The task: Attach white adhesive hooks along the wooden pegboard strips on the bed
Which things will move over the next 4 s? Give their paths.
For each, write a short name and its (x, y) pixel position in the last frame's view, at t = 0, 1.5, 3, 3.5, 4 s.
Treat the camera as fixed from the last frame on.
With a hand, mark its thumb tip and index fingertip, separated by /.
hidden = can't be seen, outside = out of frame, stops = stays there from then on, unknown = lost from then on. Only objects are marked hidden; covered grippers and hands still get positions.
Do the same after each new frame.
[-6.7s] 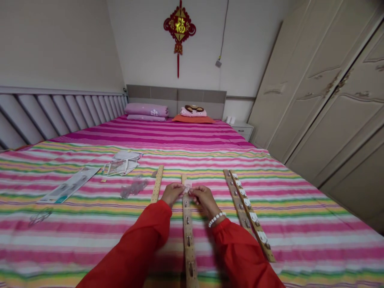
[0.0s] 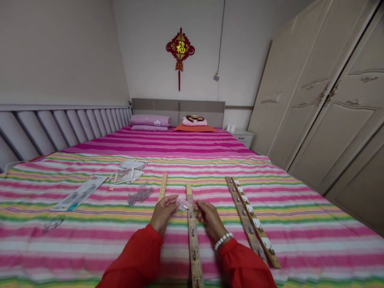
clear adhesive hook: (184, 205) (189, 189) stops
left hand: (182, 203)/(178, 196) (186, 187)/(186, 188) (190, 190)/(186, 189) (189, 190)/(185, 190) (186, 193)/(187, 194)
right hand: (198, 201)/(197, 206) (193, 191)/(195, 195) unknown

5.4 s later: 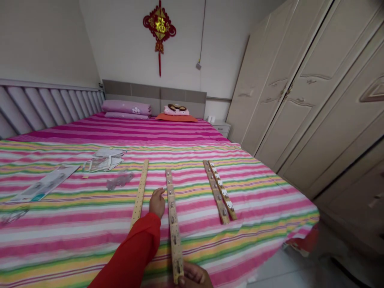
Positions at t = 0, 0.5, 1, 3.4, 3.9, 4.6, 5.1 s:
wooden strip with clear hooks: (173, 220) (187, 211) (199, 202) (208, 195) stops
light wooden pegboard strip: (140, 194) (140, 194) (140, 194) (140, 197) (150, 187) (165, 194) (167, 195)
left hand: (161, 197)/(166, 191) (161, 197)/(165, 194) (161, 197)/(166, 194) (133, 228)/(137, 234) (151, 220)/(152, 221) (168, 224)/(166, 235) (172, 224)/(171, 238)

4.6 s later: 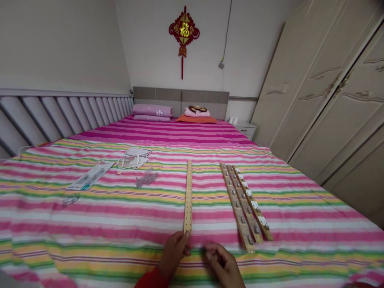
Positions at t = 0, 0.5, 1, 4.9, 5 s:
left hand: (192, 230)/(190, 240) (197, 230)/(194, 245) (137, 184)/(137, 186) unknown
right hand: (207, 252)/(204, 249) (196, 224)/(196, 216) (202, 221)/(200, 225) stops

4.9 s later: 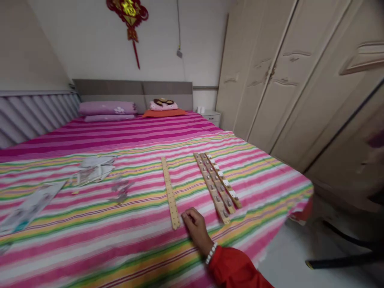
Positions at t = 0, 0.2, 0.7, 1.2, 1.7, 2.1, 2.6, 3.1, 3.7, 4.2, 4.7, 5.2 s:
clear adhesive hook: hidden hidden (120, 199) (120, 201) (141, 207) (160, 211) (176, 225) (176, 230) (177, 237) (178, 219) (176, 221) (175, 221)
right hand: (184, 213)/(184, 220) (183, 215)/(183, 221) (183, 216)/(183, 222) (184, 216)/(183, 221) (183, 216)/(183, 221) (185, 213)/(184, 221) (186, 216)/(183, 223) (190, 227)/(187, 230) (182, 235)/(183, 238) (181, 218)/(182, 220) (179, 216)/(183, 222) (178, 216)/(185, 223)

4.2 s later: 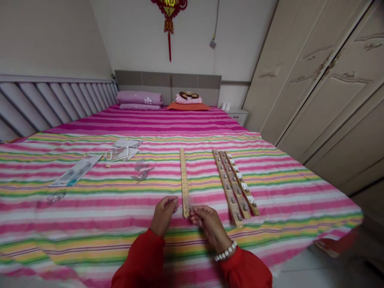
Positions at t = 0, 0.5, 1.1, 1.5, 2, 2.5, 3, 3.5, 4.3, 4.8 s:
left hand: (179, 198)/(178, 198) (182, 197)/(181, 202) (185, 199)/(181, 203) (186, 200)/(181, 202) (187, 200)/(180, 202) (188, 200)/(181, 204) (191, 199)/(181, 203) (187, 198)/(179, 202) (131, 180)/(132, 178) (131, 179)/(130, 181)

